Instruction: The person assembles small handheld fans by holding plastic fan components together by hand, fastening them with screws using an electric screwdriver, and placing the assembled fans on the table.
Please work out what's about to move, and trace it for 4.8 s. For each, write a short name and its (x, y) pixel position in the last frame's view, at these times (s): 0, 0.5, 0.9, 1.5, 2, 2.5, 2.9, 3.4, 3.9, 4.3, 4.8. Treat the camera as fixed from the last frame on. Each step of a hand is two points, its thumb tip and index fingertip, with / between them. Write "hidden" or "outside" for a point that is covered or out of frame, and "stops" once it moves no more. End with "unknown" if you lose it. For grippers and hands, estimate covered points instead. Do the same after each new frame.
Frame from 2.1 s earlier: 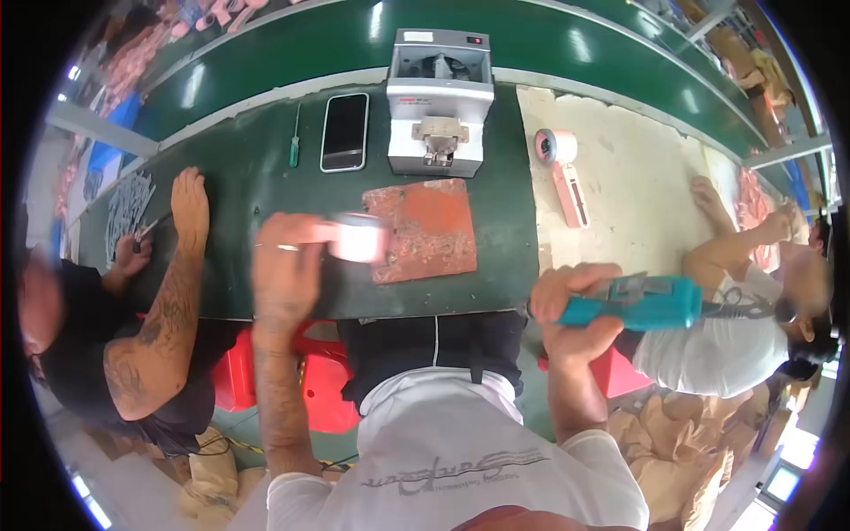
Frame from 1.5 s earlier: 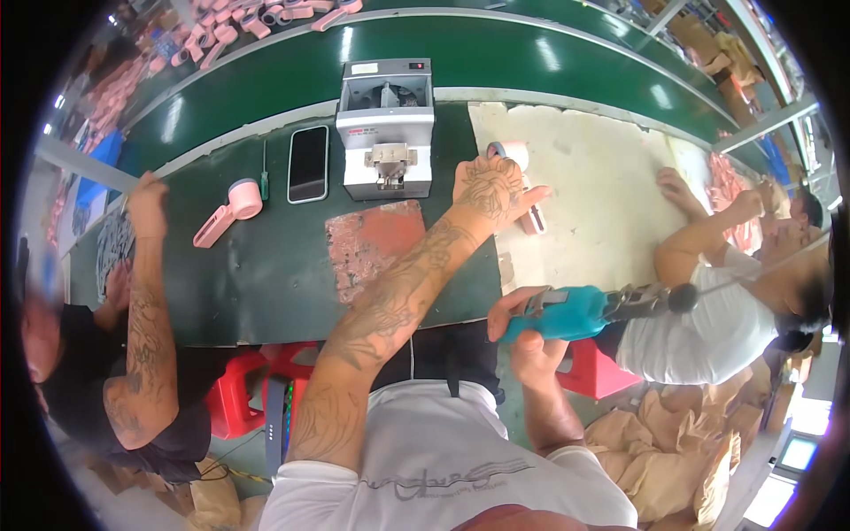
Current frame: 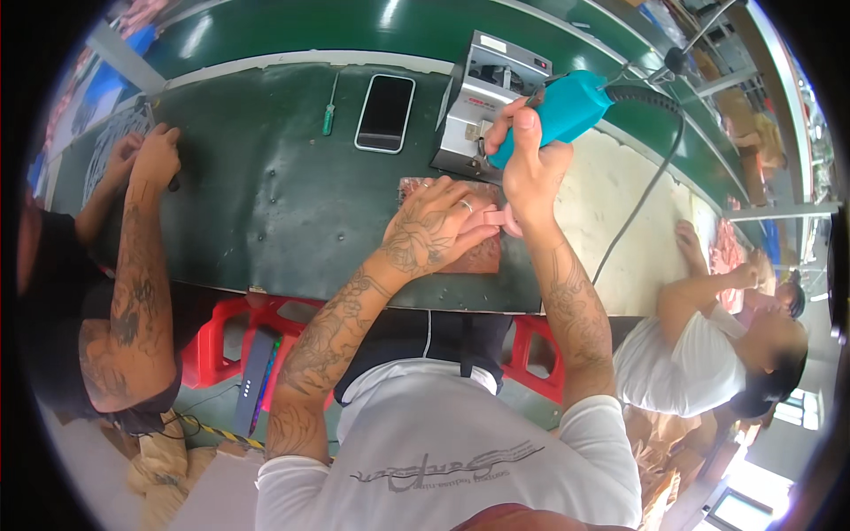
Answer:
teal electric screwdriver: (560, 112) (584, 160) (573, 159) (564, 113) (599, 184) (583, 189) (577, 186) (624, 168) (589, 119) (560, 140) (593, 175)
pink handheld fan: (494, 218) (498, 217) (497, 216) (498, 220) (500, 219) (493, 221) (486, 218) (265, 177) (162, 135) stops
left hand: (492, 234)/(479, 204) (488, 235)/(474, 208) (490, 234)/(476, 203) (483, 228)/(480, 203) (479, 229)/(487, 202) (479, 230)/(483, 208) (479, 226)/(489, 203) (252, 185)/(252, 167) (347, 93)/(344, 80) (317, 104)/(322, 94) (324, 110)/(325, 101)
right hand: (519, 107)/(507, 114) (546, 153)/(530, 150) (535, 153)/(522, 163) (523, 102)/(516, 104) (564, 181)/(544, 165) (543, 191)/(530, 186) (530, 187)/(521, 192) (607, 155)/(602, 147) (566, 112)/(570, 107) (534, 136)/(543, 133) (561, 158)/(576, 143)

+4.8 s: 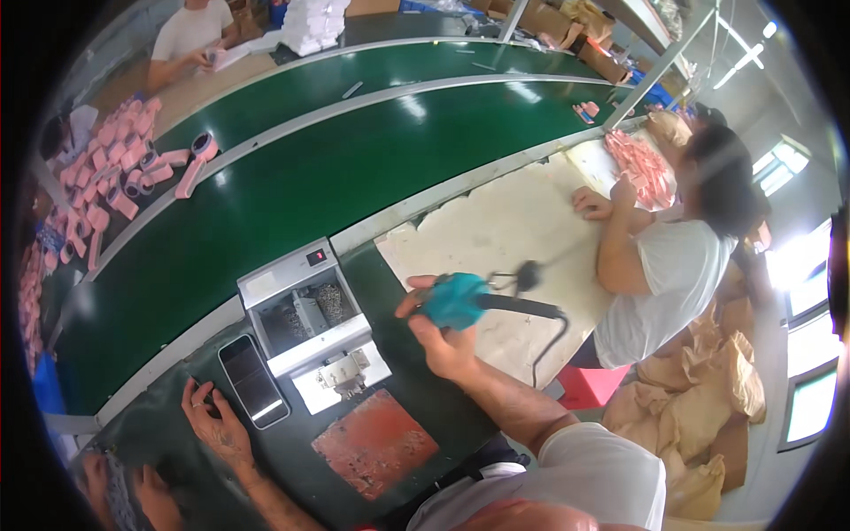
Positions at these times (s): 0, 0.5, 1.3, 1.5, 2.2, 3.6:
teal electric screwdriver: (452, 301) (474, 323) (473, 332) (474, 337) (470, 320) (437, 300)
right hand: (409, 320)/(413, 279) (437, 347)/(431, 294) (433, 360)/(430, 305) (431, 365)/(427, 309) (427, 343)/(423, 300) (398, 324)/(396, 289)

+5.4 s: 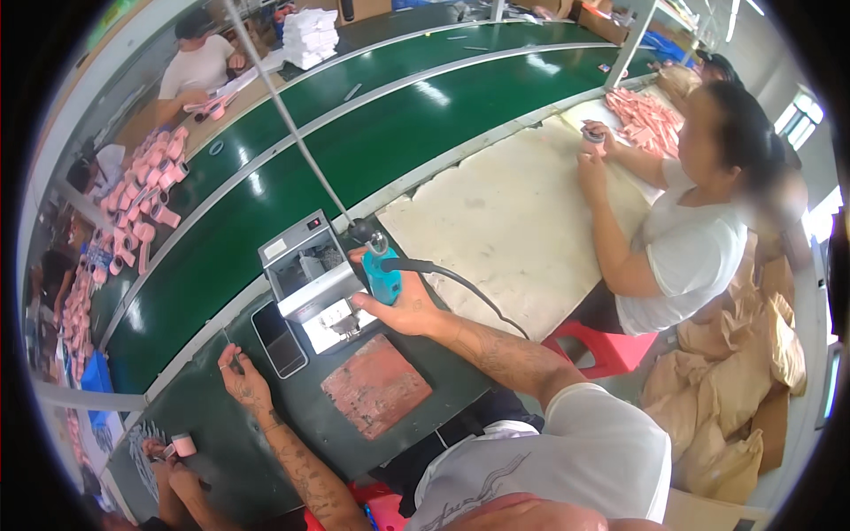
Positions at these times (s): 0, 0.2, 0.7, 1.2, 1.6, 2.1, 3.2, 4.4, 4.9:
teal electric screwdriver: (381, 275) (383, 274) (401, 269) (404, 267) (407, 267) (408, 263) (425, 246) (417, 252) (417, 257)
small green screwdriver: (238, 356) (238, 354) (239, 352) (239, 353) (239, 349) (239, 351) (232, 348) (233, 362) (235, 375)
left hand: (241, 356)/(234, 345) (243, 355)/(238, 345) (242, 347)/(239, 344) (242, 347)/(239, 343) (245, 347)/(245, 344) (244, 348)/(243, 346) (233, 346)/(231, 343) (230, 356)/(228, 356) (234, 363)/(234, 367)
right hand: (359, 299)/(361, 263) (359, 299)/(360, 261) (364, 297)/(363, 256) (364, 296)/(365, 254) (366, 294)/(368, 253) (368, 294)/(367, 252) (380, 276)/(382, 239) (370, 282)/(374, 243) (368, 286)/(373, 243)

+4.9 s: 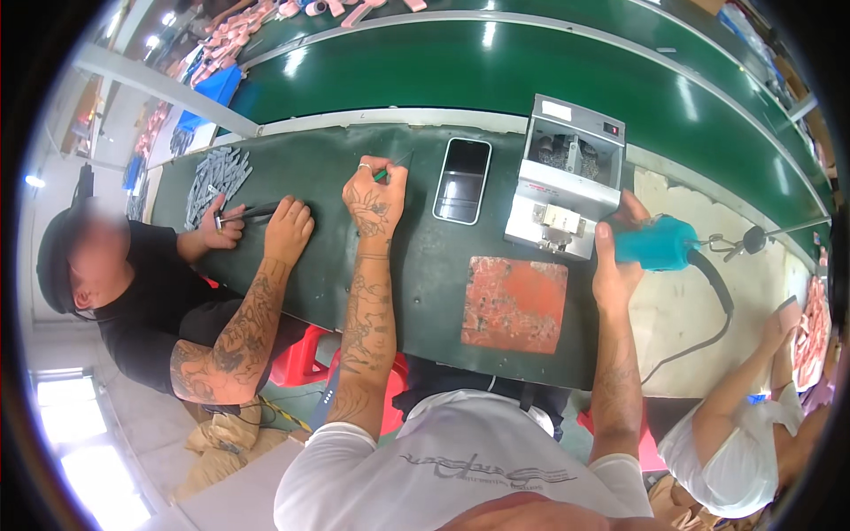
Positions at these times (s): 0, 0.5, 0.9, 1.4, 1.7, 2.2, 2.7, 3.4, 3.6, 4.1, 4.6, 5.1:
teal electric screwdriver: (652, 244) (650, 242) (650, 242) (650, 243) (650, 243) (652, 243) (651, 243) (652, 242) (650, 241) (642, 227) stops
small green screwdriver: (381, 174) (390, 173) (383, 173) (385, 170) (385, 171) (390, 171) (391, 171) (374, 167) (372, 149) (382, 165) (389, 159) (390, 158)
left hand: (392, 163)/(386, 166) (395, 170)/(390, 165) (391, 167)/(387, 162) (389, 170)/(389, 165) (391, 172)/(390, 166) (395, 174)/(395, 167) (395, 174)/(396, 168) (374, 175)/(370, 162) (369, 159)/(368, 155) (393, 159)/(371, 175) (400, 158)/(372, 168) (400, 154)/(368, 169)

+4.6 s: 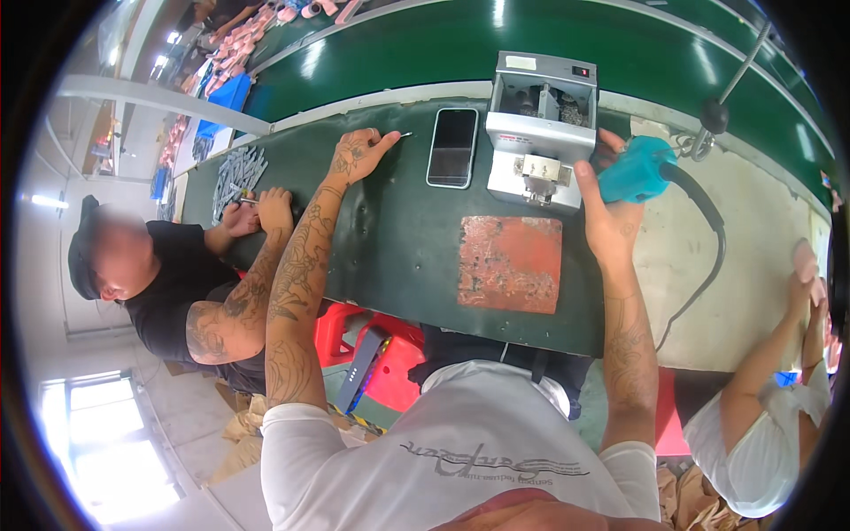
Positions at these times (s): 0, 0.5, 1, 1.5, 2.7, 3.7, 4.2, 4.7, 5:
small green screwdriver: (389, 138) (389, 137) (389, 138) (388, 139) (382, 168) stops
left hand: (398, 136)/(375, 149) (397, 132)/(371, 150) (397, 132)/(371, 150) (397, 133)/(371, 151) (389, 165)/(371, 185) (387, 164)/(368, 186) (386, 163)/(368, 185) (386, 165)/(368, 183) (386, 168)/(367, 178)

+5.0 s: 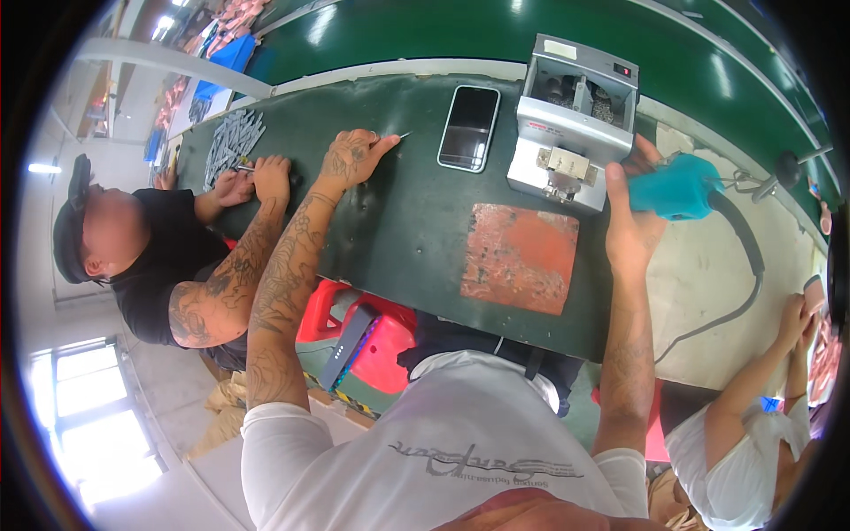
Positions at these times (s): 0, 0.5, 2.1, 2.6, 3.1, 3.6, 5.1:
teal electric screwdriver: (671, 187) (670, 170) (683, 166) (688, 165) (694, 193) (671, 185) (697, 345)
small green screwdriver: (388, 141) (380, 135) hidden hidden hidden hidden (405, 131)
left hand: (394, 139)/(372, 148) (392, 142)/(377, 148) (369, 59)/(354, 27) (422, 96)/(420, 79) (426, 97)/(424, 89) (426, 96)/(418, 91) (639, 267)/(636, 249)
right hand: (607, 166)/(635, 139) (603, 160)/(628, 133) (632, 156)/(652, 135) (633, 150)/(652, 129) (657, 172)/(654, 166) (635, 185)/(647, 136) (676, 341)/(686, 301)

